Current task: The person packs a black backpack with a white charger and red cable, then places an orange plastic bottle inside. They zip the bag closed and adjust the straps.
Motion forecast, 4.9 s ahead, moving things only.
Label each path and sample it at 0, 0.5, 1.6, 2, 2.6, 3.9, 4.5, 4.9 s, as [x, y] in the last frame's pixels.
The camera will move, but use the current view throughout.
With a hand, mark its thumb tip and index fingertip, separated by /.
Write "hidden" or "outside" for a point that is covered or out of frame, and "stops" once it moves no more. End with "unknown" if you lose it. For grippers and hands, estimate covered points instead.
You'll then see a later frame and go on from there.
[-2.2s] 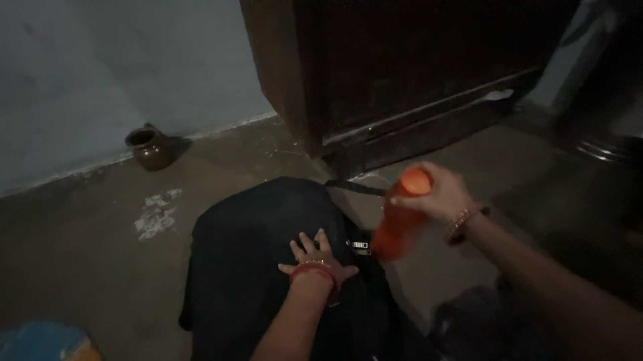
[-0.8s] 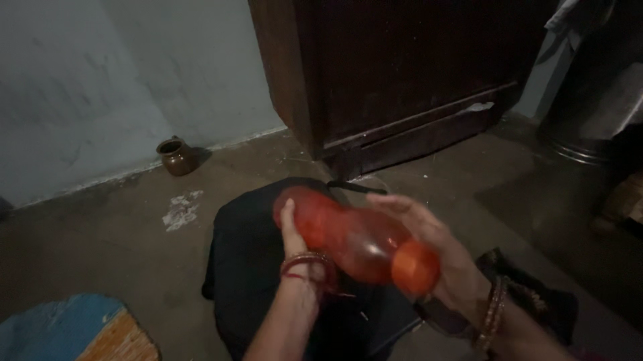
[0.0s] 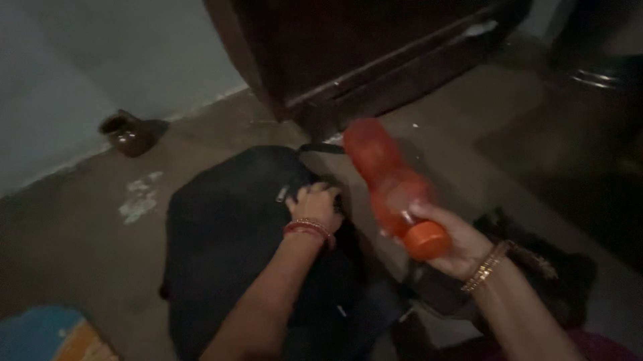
orange plastic bottle: [392, 183] [389, 212] [379, 235] [394, 229] [382, 222] [362, 230] [362, 239] [364, 240]
orange bottle cap: [428, 241] [418, 252] [447, 286] [446, 275] [419, 267] [425, 288] [404, 304] [405, 300]
left hand: [338, 220]/[336, 190] [338, 216]/[327, 204] [305, 210]/[312, 197] [320, 211]/[313, 212] [316, 213]/[316, 188] [309, 176]/[299, 175] [322, 174]/[311, 178] [325, 182]/[315, 185]
right hand: [414, 204]/[394, 208] [399, 218]/[392, 228] [415, 267]/[400, 243] [411, 259]/[412, 236] [396, 246]/[395, 246] [403, 280]/[386, 237] [372, 277]/[372, 235] [373, 273]/[368, 226]

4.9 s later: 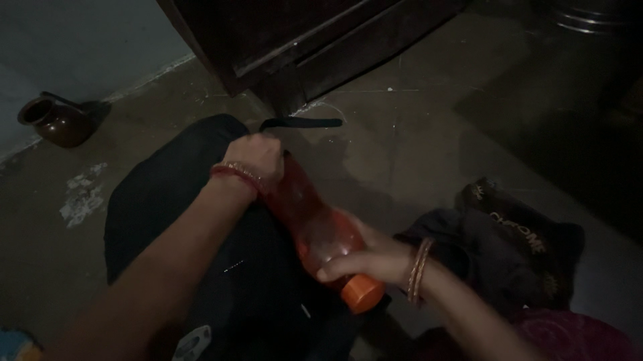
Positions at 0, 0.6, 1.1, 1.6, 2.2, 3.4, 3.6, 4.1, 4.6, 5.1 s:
orange plastic bottle: [316, 229] [310, 225] [315, 230] [325, 208] [210, 194] [148, 234] [136, 254] [131, 258] [174, 237] [173, 232]
orange bottle cap: [363, 293] [355, 297] [358, 287] [384, 259] [144, 89] [75, 111] [67, 141] [60, 138] [117, 128] [130, 127]
black backpack: [221, 249] [212, 246] [214, 247] [220, 249] [187, 296] stops
left hand: [276, 162]/[266, 165] [289, 152]/[275, 150] [275, 169]/[276, 166] [262, 156]/[258, 139] [248, 231]/[195, 149] [157, 196]/[101, 131] [138, 231]/[111, 151] [100, 195]/[99, 128] [175, 162]/[180, 143] [169, 163]/[167, 131]
right hand: [323, 269]/[324, 210] [317, 280]/[318, 210] [317, 267]/[328, 209] [345, 242]/[343, 212] [166, 134]/[236, 116] [47, 138]/[56, 114] [46, 177]/[46, 157] outside/[87, 120] [123, 166]/[105, 121] [88, 153]/[138, 93]

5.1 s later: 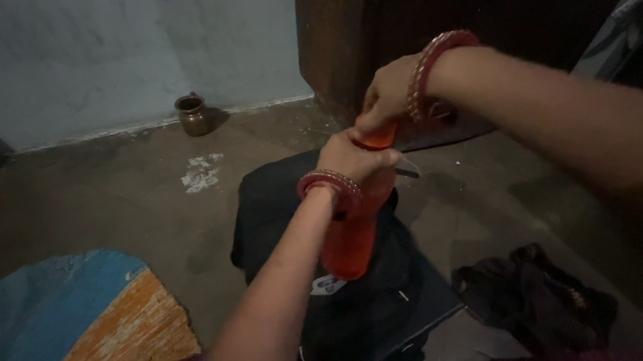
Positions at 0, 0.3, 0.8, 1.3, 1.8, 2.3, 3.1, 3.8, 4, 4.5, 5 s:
orange bottle cap: [377, 131] [374, 128] [370, 129] [369, 128] [371, 128] [370, 128] [369, 125] [380, 110] [384, 106] [371, 128] [371, 130]
right hand: [362, 137]/[378, 115] [357, 140]/[383, 107] [353, 147]/[368, 104] [365, 150]/[361, 100] [376, 154]/[359, 104] [368, 154]/[375, 109] [347, 133]/[378, 125] [397, 131]/[373, 108] [401, 123]/[360, 98] [396, 144]/[349, 126] [358, 152]/[384, 120]

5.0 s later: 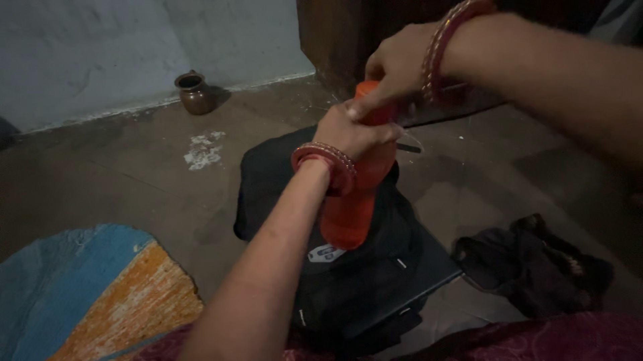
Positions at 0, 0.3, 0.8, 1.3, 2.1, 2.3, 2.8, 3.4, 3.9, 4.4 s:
orange plastic bottle: [360, 174] [360, 178] [352, 170] [413, 45] outside [287, 25] [314, 67] [496, 33] outside [527, 14]
orange bottle cap: [374, 98] [374, 106] [324, 90] outside outside outside outside outside outside hidden
left hand: [396, 135]/[371, 118] [397, 139]/[376, 117] [361, 103]/[328, 88] outside outside outside [342, 3]/outside outside outside outside
right hand: [360, 120]/[387, 88] [359, 120]/[362, 86] [432, 136]/[421, 47] [461, 109]/outside [303, 22]/outside [263, 45]/[285, 14] [294, 72]/[310, 55] [452, 58]/[513, 23] outside [472, 46]/[528, 2]

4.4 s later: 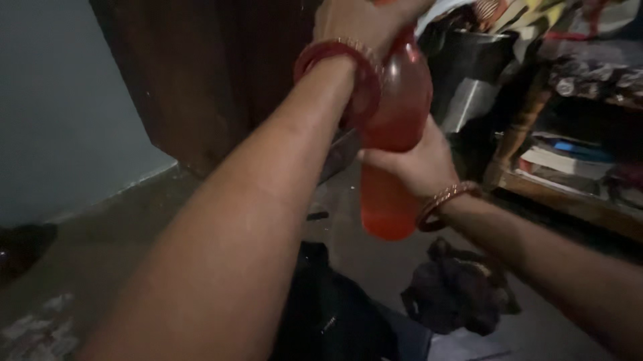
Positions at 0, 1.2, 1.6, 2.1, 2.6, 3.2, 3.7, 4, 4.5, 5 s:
orange plastic bottle: [392, 125] [506, 132] outside [587, 176] [343, 258] [310, 275] [309, 274] [310, 280] [312, 271] [318, 269]
orange bottle cap: hidden outside outside outside [348, 171] [312, 197] [311, 199] [317, 195] [318, 203] [319, 200]
left hand: [427, 10]/outside outside outside outside [372, 184]/[350, 154] [329, 216]/[307, 181] [335, 225]/[313, 189] [351, 204]/[299, 184] [313, 230]/[330, 190] [350, 200]/[305, 187]
right hand: [363, 160]/[385, 114] [453, 150]/[519, 95] [599, 180]/outside [530, 191]/[605, 110] [311, 277]/[359, 208] [289, 305]/[319, 249] [287, 305]/[298, 263] [285, 302]/[297, 257] [289, 302]/[302, 265] [295, 301]/[310, 261]

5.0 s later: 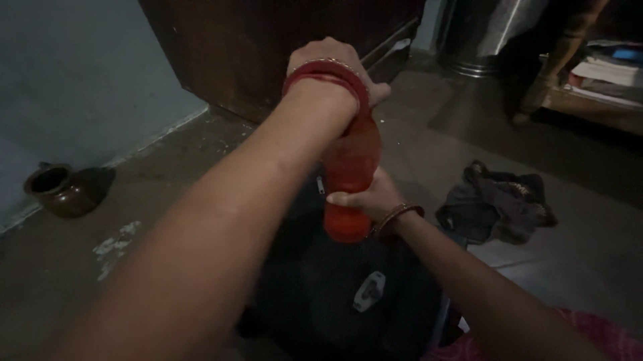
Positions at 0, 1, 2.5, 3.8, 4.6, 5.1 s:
orange bottle cap: [354, 92] [356, 86] [363, 91] [350, 90] [348, 85] [345, 81]
left hand: [386, 90]/[338, 81] [390, 94]/[344, 67] [370, 106]/[355, 66] [376, 119]/[336, 80] [373, 140]/[340, 95] [379, 138]/[343, 94]
right hand: [331, 197]/[341, 165] [331, 197]/[340, 168] [328, 199]/[338, 168] [325, 201]/[333, 167] [364, 47]/[375, 64] [346, 102]/[324, 71]

